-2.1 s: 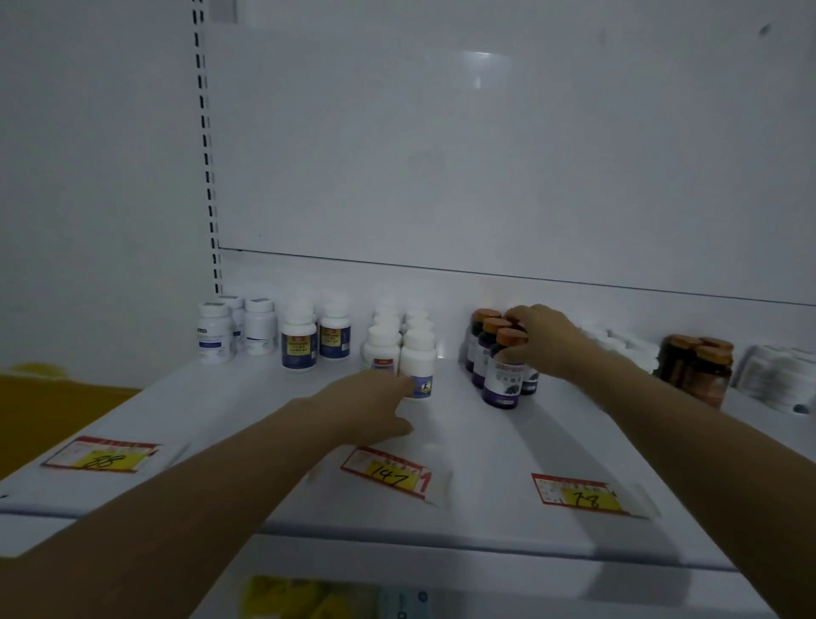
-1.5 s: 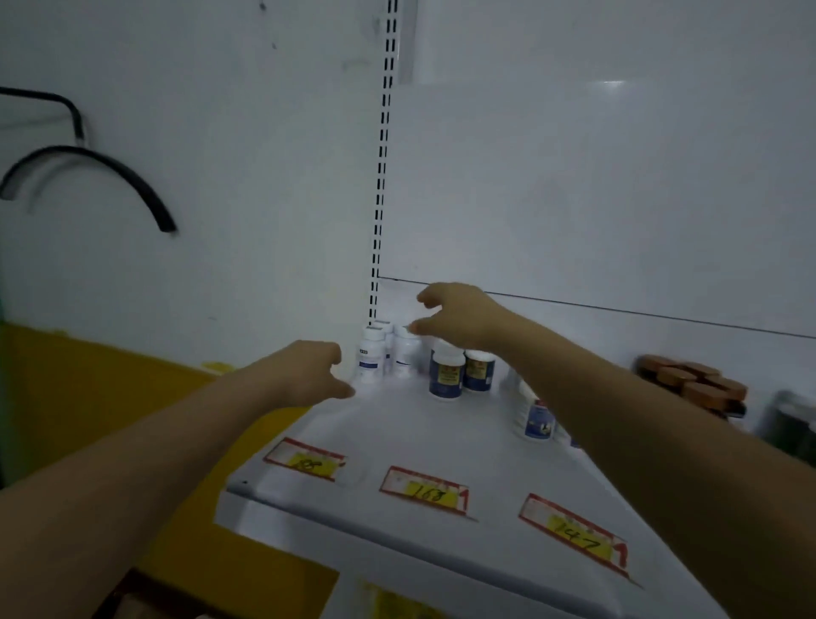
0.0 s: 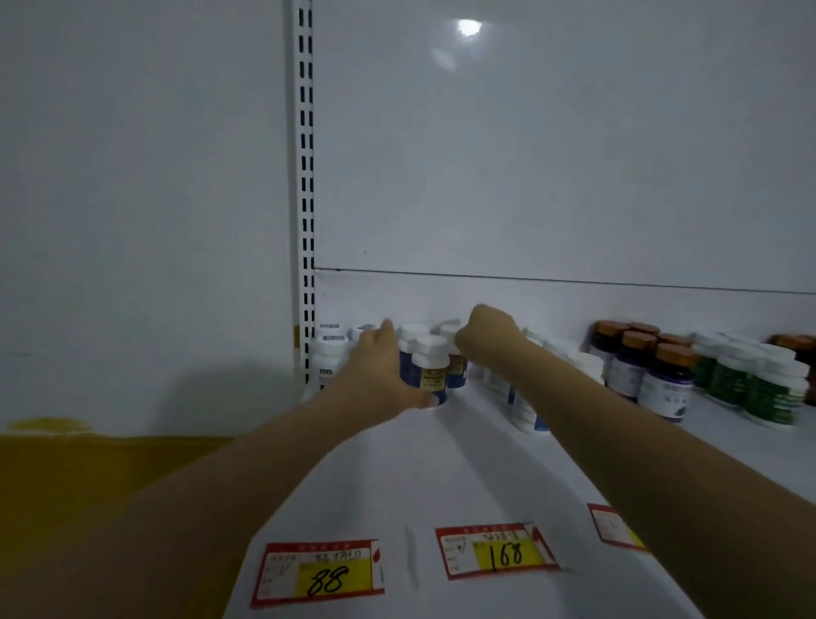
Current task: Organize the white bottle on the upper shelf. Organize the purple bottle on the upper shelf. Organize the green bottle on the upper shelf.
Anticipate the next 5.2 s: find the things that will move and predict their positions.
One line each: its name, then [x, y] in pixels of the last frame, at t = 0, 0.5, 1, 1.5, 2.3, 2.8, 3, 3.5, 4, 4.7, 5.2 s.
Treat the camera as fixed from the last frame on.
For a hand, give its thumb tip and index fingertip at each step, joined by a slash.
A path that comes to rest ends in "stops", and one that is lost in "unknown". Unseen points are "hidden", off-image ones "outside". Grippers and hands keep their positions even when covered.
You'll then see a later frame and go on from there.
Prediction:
purple bottle with orange cap: [667, 383] [667, 383] [667, 383] [667, 383] [667, 383] [667, 383] [667, 383] [659, 386] [642, 384] [651, 385] [651, 385]
left hand: [439, 398]/[409, 338] [447, 400]/[414, 358] [429, 405]/[410, 389] [468, 402]/[441, 365] [567, 431]/[544, 396] [666, 358]/[623, 264] [722, 421]/[639, 346] [700, 431]/[647, 392] [687, 434]/[623, 390] outside/[742, 347] [802, 426]/[749, 396]
right hand: [467, 336]/[468, 345] [448, 373]/[458, 362] [450, 373]/[458, 370] [597, 294]/[582, 281] [586, 427]/[565, 401] [692, 318]/[684, 261] [746, 360]/[732, 317] [689, 394]/[670, 390] [680, 405]/[667, 402] outside [803, 405]/[779, 390]

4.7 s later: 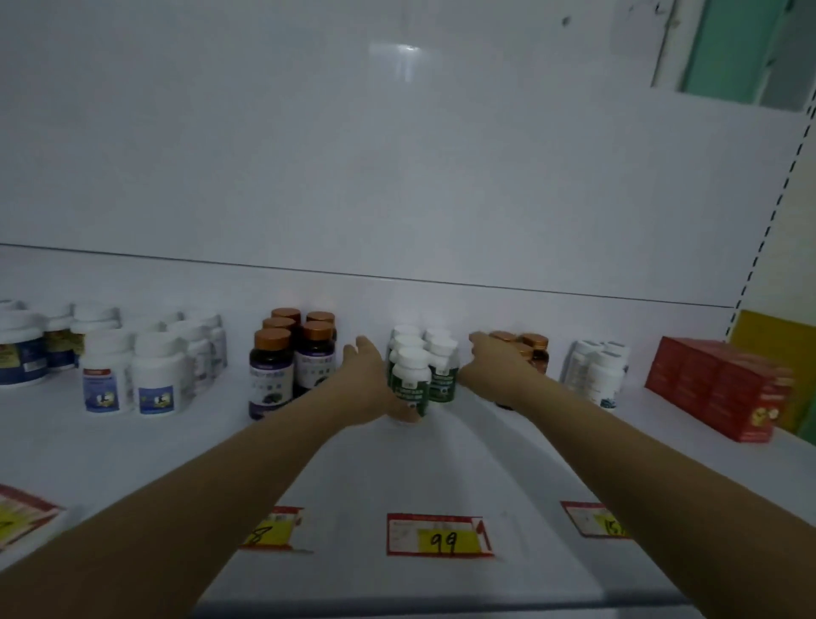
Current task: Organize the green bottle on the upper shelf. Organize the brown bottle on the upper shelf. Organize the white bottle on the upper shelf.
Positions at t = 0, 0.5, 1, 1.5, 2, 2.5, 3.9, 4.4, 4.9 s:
white bottles with green labels: [421, 370] [425, 377] [424, 375] [425, 376] [426, 376] [425, 374] [390, 373] stops
brown bottles with orange caps: [525, 351] [525, 351] [525, 351] [525, 351] [525, 351] [525, 351] [520, 371] [537, 370] [537, 370]
left hand: [423, 417]/[364, 339] [428, 425]/[409, 394] [433, 417]/[409, 397] [431, 416]/[419, 396] [429, 418]/[414, 399] [431, 422]/[410, 416] [530, 404]/[501, 391] [598, 379]/[561, 341] [641, 406]/[596, 378]
right hand: [464, 365]/[468, 342] [458, 405]/[458, 390] [459, 407]/[461, 386] [459, 407]/[458, 388] [461, 406]/[460, 392] [461, 405]/[460, 391] [560, 388]/[552, 389] [641, 316]/[624, 290] [647, 393]/[636, 389]

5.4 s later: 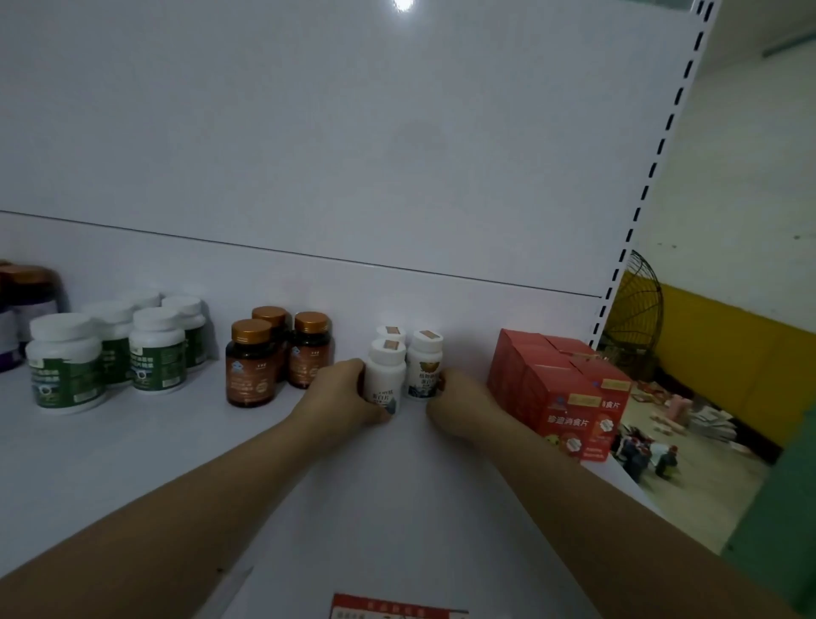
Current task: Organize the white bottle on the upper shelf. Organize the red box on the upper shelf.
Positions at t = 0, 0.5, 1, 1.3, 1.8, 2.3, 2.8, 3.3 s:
left hand: [393, 414]/[377, 385] [383, 425]/[368, 388] [478, 401]/[456, 342] [559, 490]/[499, 383] [548, 485]/[568, 442] [555, 486]/[557, 433] [553, 486]/[547, 433] [569, 507]/[528, 442]
right hand: [436, 401]/[429, 398] [439, 400]/[443, 392] [622, 271]/[606, 214] [661, 411]/[639, 362] [581, 438]/[559, 406] [571, 429]/[561, 408] [570, 425]/[562, 410] [600, 465]/[605, 397]

